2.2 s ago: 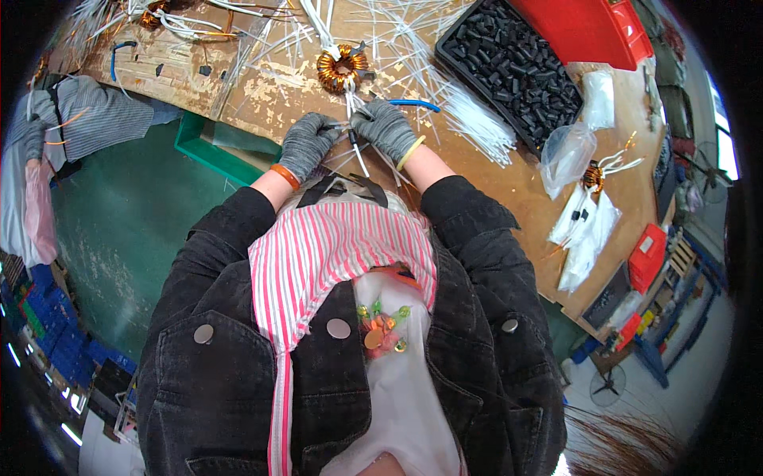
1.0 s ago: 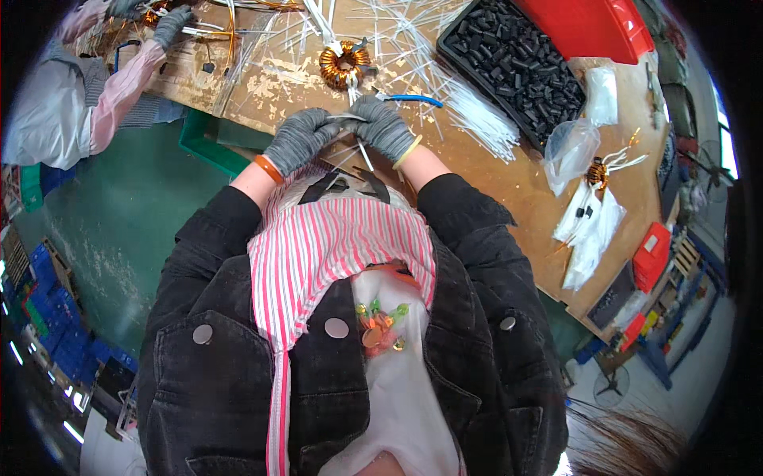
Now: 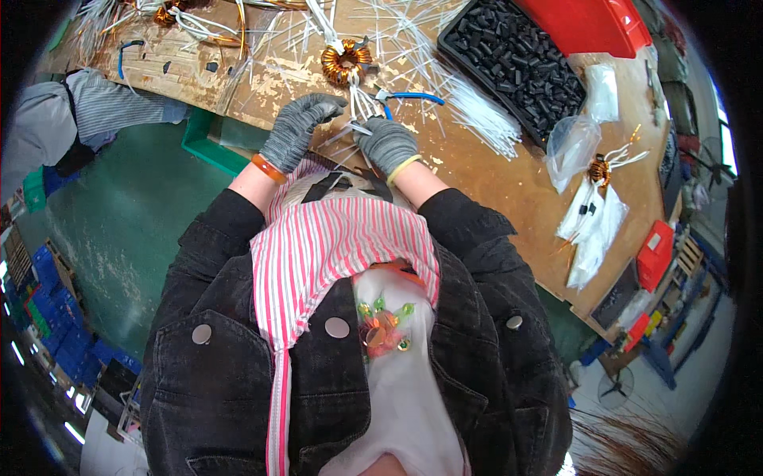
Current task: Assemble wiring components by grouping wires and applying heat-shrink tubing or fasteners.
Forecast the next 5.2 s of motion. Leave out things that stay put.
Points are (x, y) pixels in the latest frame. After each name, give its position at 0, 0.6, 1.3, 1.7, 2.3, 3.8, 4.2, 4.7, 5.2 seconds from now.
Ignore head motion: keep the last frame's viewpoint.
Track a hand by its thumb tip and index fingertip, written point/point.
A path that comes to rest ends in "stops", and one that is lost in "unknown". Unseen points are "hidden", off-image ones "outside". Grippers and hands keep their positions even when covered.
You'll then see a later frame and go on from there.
white zip tie: hidden (395, 125) (378, 124) (354, 123) (361, 131) (363, 129) (357, 127) (346, 131) (358, 137)
left hand: (326, 107)/(338, 104) (367, 145)/(363, 135) (349, 136)/(344, 129) (338, 129)/(337, 126) (358, 146)/(351, 136) (353, 140)/(350, 131) (350, 134)/(346, 127) (329, 129)/(338, 131) (348, 143)/(348, 137)
right hand: (357, 136)/(367, 134) (413, 87)/(388, 88) (386, 105)/(381, 114) (403, 104)/(393, 108) (375, 120)/(371, 127) (366, 128)/(370, 126) (364, 130)/(359, 121) (363, 136)/(363, 125) (366, 132)/(369, 126)

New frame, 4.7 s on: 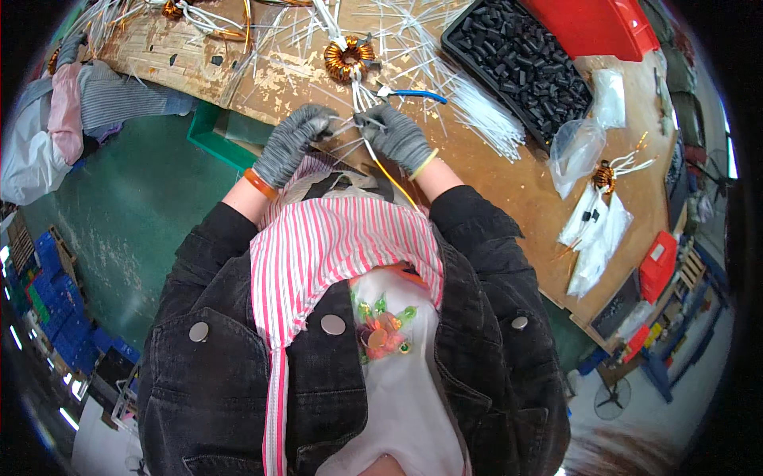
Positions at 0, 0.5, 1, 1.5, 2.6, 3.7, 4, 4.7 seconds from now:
white zip tie: hidden hidden (400, 123) (395, 110) (359, 123) hidden hidden hidden
left hand: (325, 123)/(335, 125) (344, 137)/(345, 132) (385, 130)/(383, 119) (370, 118)/(363, 109) (352, 133)/(348, 115) (348, 127)/(350, 111) (352, 128)/(348, 113) (348, 120)/(340, 114)
right hand: (362, 131)/(362, 121) (365, 128)/(368, 121) (440, 70)/(418, 68) (410, 85)/(390, 98) (360, 135)/(365, 127) (373, 103)/(375, 103) (376, 105)/(373, 104) (368, 107)/(363, 108)

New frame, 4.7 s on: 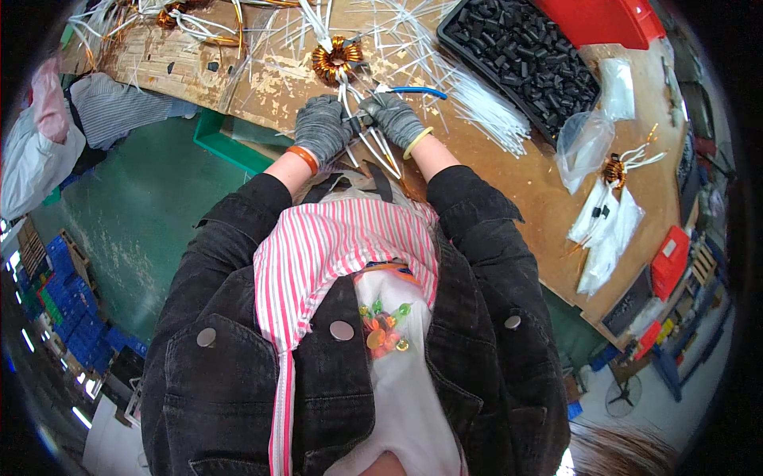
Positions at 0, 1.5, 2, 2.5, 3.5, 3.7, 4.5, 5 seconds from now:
white zip tie: hidden (339, 123) (340, 120) (341, 121) (349, 117) (349, 117) (347, 106) (338, 115)
left hand: (347, 121)/(338, 115) (340, 128)/(335, 120) (343, 123)/(338, 119) (342, 125)/(337, 119) (344, 123)/(332, 102) (343, 123)/(333, 102) (335, 121)/(332, 116) (318, 115)/(325, 115)
right hand: (366, 106)/(362, 107) (364, 112)/(361, 110) (368, 115)/(363, 112) (370, 114)/(364, 113) (363, 113)/(369, 111) (364, 113)/(370, 109) (350, 117)/(343, 106) (355, 121)/(354, 112)

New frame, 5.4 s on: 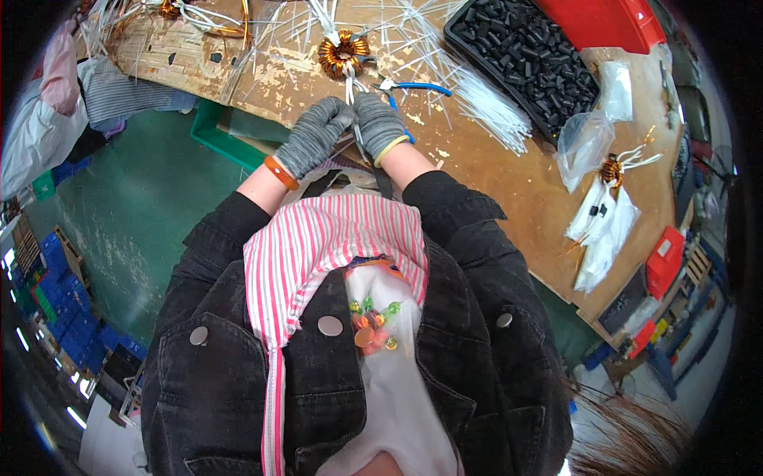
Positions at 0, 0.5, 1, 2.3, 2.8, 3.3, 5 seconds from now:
white zip tie: (338, 112) (330, 116) (323, 120) hidden hidden hidden hidden
white zip tie: hidden hidden (413, 107) (365, 130) (376, 119) (357, 123) (365, 121)
left hand: (344, 112)/(347, 112) (331, 104)/(334, 105) (374, 142)/(371, 136) (357, 141)/(360, 128) (354, 137)/(351, 128) stops
right hand: (358, 114)/(360, 104) (364, 132)/(366, 125) (410, 88)/(379, 95) (374, 119)/(366, 116) (382, 121)/(374, 114) (372, 114)/(373, 112) (366, 127)/(361, 116)

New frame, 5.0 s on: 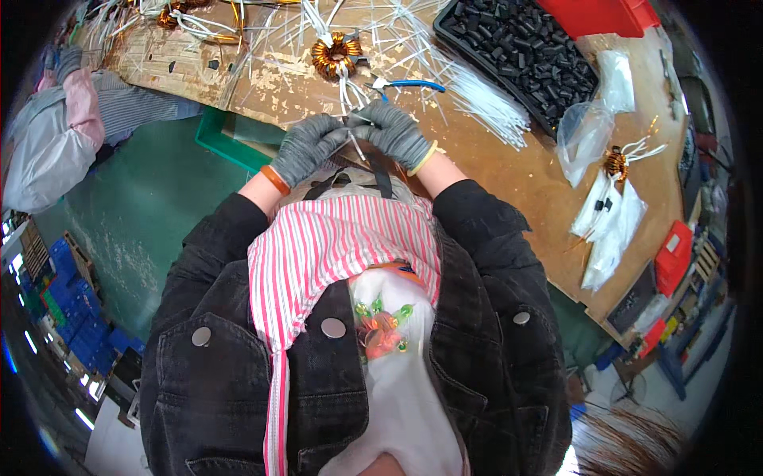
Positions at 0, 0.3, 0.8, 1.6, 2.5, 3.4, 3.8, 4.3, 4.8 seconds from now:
copper toroidal coil with white-sleeved leads: (337, 59) (336, 59) (334, 62) (339, 61) (327, 46) (318, 26) stops
blue-handled cutters: (398, 88) (398, 88) (398, 88) (398, 88) (392, 89) (353, 80) (341, 85) (353, 76) (342, 78)
left hand: (343, 136)/(342, 128) (327, 135)/(332, 131) (342, 134)/(350, 134) (347, 153)/(355, 146) (337, 106)/(331, 88) (339, 112)/(342, 106) (339, 113)/(347, 109) (339, 115)/(343, 113) (340, 117)/(343, 114)
right hand: (359, 125)/(355, 115) (362, 133)/(358, 119) (356, 132)/(358, 124) (469, 121)/(474, 118) (400, 120)/(411, 82) (378, 98)/(388, 76) (372, 103)/(375, 73) (365, 93)/(380, 87) (351, 87)/(368, 78)

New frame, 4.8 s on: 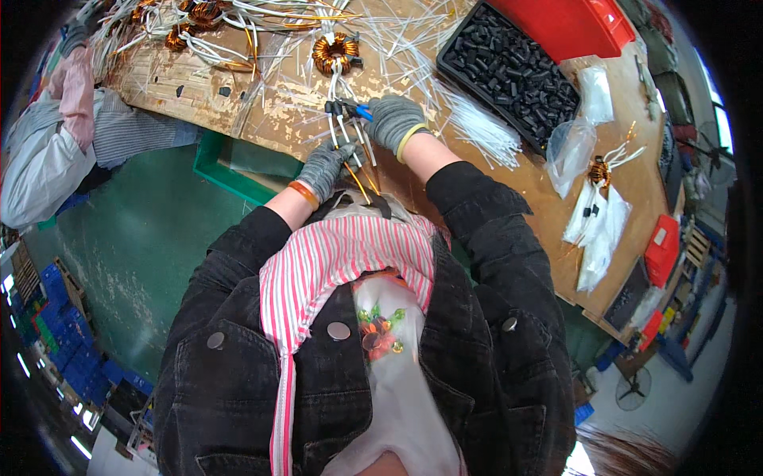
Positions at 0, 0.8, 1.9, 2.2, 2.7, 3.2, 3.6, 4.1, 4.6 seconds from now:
copper toroidal coil with white-sleeved leads: (336, 58) (337, 60) (336, 60) (335, 60) (331, 61) (344, 55) (381, 69) (384, 69) (388, 71)
blue-handled cutters: (360, 111) (358, 117) (353, 107) (366, 130) (353, 107) (416, 142) (409, 152) (419, 151) (413, 143)
left hand: (352, 147)/(354, 144) (357, 149)/(361, 145) (357, 152)/(356, 149) (340, 144)/(344, 136) (351, 132)/(368, 135) (335, 121)/(326, 119) (364, 145)/(369, 147) (383, 160)/(385, 161) (381, 159)/(384, 156)
right hand: (363, 119)/(377, 110) (374, 130)/(380, 111) (361, 116)/(369, 110) (352, 146)/(362, 136) (331, 130)/(335, 116) (403, 151)/(407, 140) (399, 162)/(405, 158) (421, 159)/(428, 147) (417, 149)/(421, 133)

